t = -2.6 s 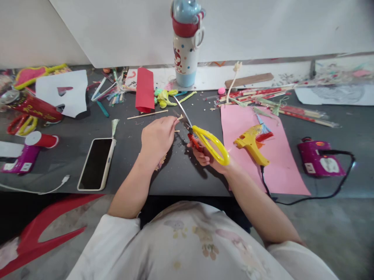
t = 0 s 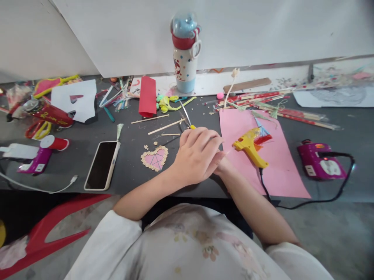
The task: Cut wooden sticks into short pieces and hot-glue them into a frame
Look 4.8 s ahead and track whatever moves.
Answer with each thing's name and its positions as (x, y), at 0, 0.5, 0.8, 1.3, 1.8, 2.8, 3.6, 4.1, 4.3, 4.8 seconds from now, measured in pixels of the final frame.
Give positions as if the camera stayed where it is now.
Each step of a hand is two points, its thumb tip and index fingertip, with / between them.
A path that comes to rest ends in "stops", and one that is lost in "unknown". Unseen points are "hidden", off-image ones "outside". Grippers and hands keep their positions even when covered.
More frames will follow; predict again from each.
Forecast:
scissors with yellow and red handles: (192, 128) (193, 128) (193, 128) (193, 134) stops
thin wooden stick: (165, 127) (165, 127) (165, 127) (180, 122) (180, 122) (181, 123) stops
left hand: (222, 155)/(225, 143) (216, 153)/(218, 152) (218, 151)/(221, 149) (181, 124)/(178, 123) (177, 126)/(177, 128) (178, 127)/(178, 126) (177, 127)/(176, 128) (180, 128)/(178, 128) stops

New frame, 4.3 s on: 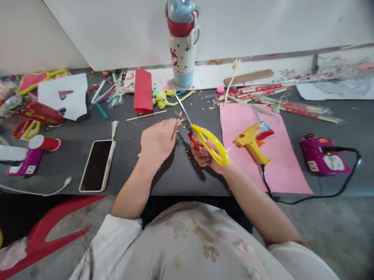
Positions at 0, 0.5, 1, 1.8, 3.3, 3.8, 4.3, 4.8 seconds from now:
right hand: (197, 143)/(195, 147) (197, 142)/(195, 147) (196, 145)/(194, 147) (196, 145)/(194, 148) (196, 151)/(196, 149) (196, 148)/(197, 148) stops

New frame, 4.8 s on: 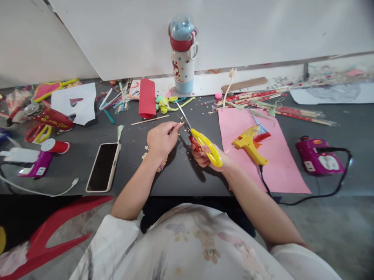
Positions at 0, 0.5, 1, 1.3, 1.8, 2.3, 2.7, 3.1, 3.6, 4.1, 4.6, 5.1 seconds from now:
scissors with yellow and red handles: (194, 135) (195, 136) (197, 134) (196, 134) (220, 120) (237, 103) (236, 104) (235, 106) (234, 107) (233, 109) (230, 107) (216, 117)
thin wooden stick: (178, 125) (179, 125) (179, 123) (178, 121) (171, 124) hidden hidden hidden hidden hidden hidden (177, 122)
left hand: (180, 124)/(179, 127) (181, 125)/(179, 126) (181, 124)/(179, 125) (177, 123)/(176, 123) (170, 125)/(170, 127) (170, 129)/(175, 120) (171, 131)/(178, 121) (175, 131)/(183, 122) (175, 132)/(183, 122) (169, 129)/(176, 117) (160, 121)/(163, 111) (177, 125)/(180, 127)
right hand: (198, 147)/(199, 150) (202, 149)/(198, 149) (203, 140)/(197, 149) (201, 141)/(196, 149) (219, 126)/(216, 134) (235, 107)/(231, 115) (237, 107)/(231, 117) (239, 107)/(233, 117) (238, 108)/(232, 118) (236, 110)/(231, 117) (230, 113)/(226, 119) unknown

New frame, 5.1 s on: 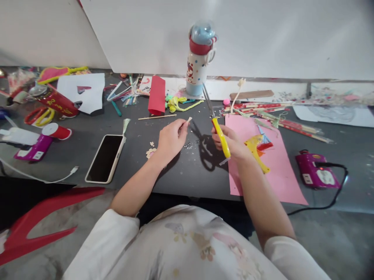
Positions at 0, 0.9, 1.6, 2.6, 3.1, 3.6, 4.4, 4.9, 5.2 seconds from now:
scissors with yellow and red handles: (226, 121) (202, 135) (202, 136) (208, 127) (204, 138) (203, 138) (201, 148) (201, 153) (202, 154)
thin wooden stick: (188, 121) (182, 121) (181, 120) (181, 123) (181, 125) (181, 125) (190, 125) (189, 130) (189, 131)
left hand: (188, 124)/(189, 127) (184, 122)/(186, 120) (183, 123)/(187, 121) (195, 123)/(198, 113) (238, 162)/(241, 158) (233, 164)/(239, 163) (184, 127)/(193, 125) (189, 133)/(193, 131) (181, 137)/(192, 136)

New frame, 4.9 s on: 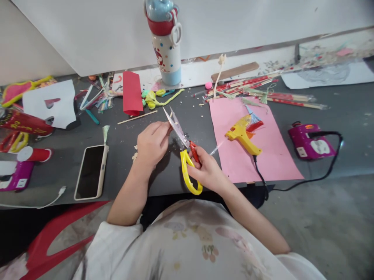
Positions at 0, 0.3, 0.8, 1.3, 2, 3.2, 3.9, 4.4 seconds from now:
thin wooden stick: (169, 128) (169, 128) (169, 130) (169, 129) (169, 123) (154, 129) (171, 129) (175, 124)
left hand: (167, 131)/(173, 127) (161, 137)/(172, 133) (159, 137)/(170, 135) (159, 135)/(168, 133) (169, 132)/(172, 120) (180, 153)/(195, 141) (172, 132)/(174, 129) (172, 130)/(175, 126)
right hand: (183, 166)/(189, 159) (182, 172)/(190, 160) (182, 174)/(190, 160) (183, 171)/(189, 161) (183, 157)/(185, 160) (187, 153)/(188, 158) (185, 160)/(190, 160) unknown

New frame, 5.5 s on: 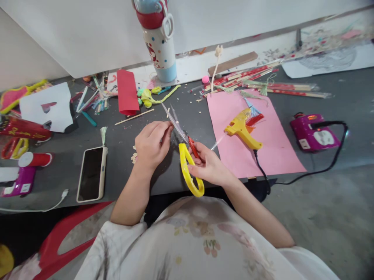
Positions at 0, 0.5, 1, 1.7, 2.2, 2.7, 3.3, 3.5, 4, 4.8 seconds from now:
scissors with yellow and red handles: (185, 142) (184, 141) (183, 141) (182, 127) (182, 130) (184, 142) (188, 144) (190, 139) (184, 142) (178, 142)
thin wooden stick: (172, 124) (170, 123) (170, 122) (155, 124) (155, 124) (162, 122) (173, 123) (172, 124) (169, 124) (165, 126)
left hand: (171, 131)/(174, 126) (168, 128)/(172, 125) (169, 124)/(170, 122) (211, 155)/(215, 159) (211, 157)/(210, 165) (158, 129)/(167, 125) (172, 129)/(174, 126) (171, 129)/(172, 126) (167, 130)/(170, 128) (161, 133)/(164, 131)
right hand: (184, 166)/(189, 156) (184, 162)/(188, 158) (185, 157)/(187, 158) (191, 158)/(194, 158) unknown

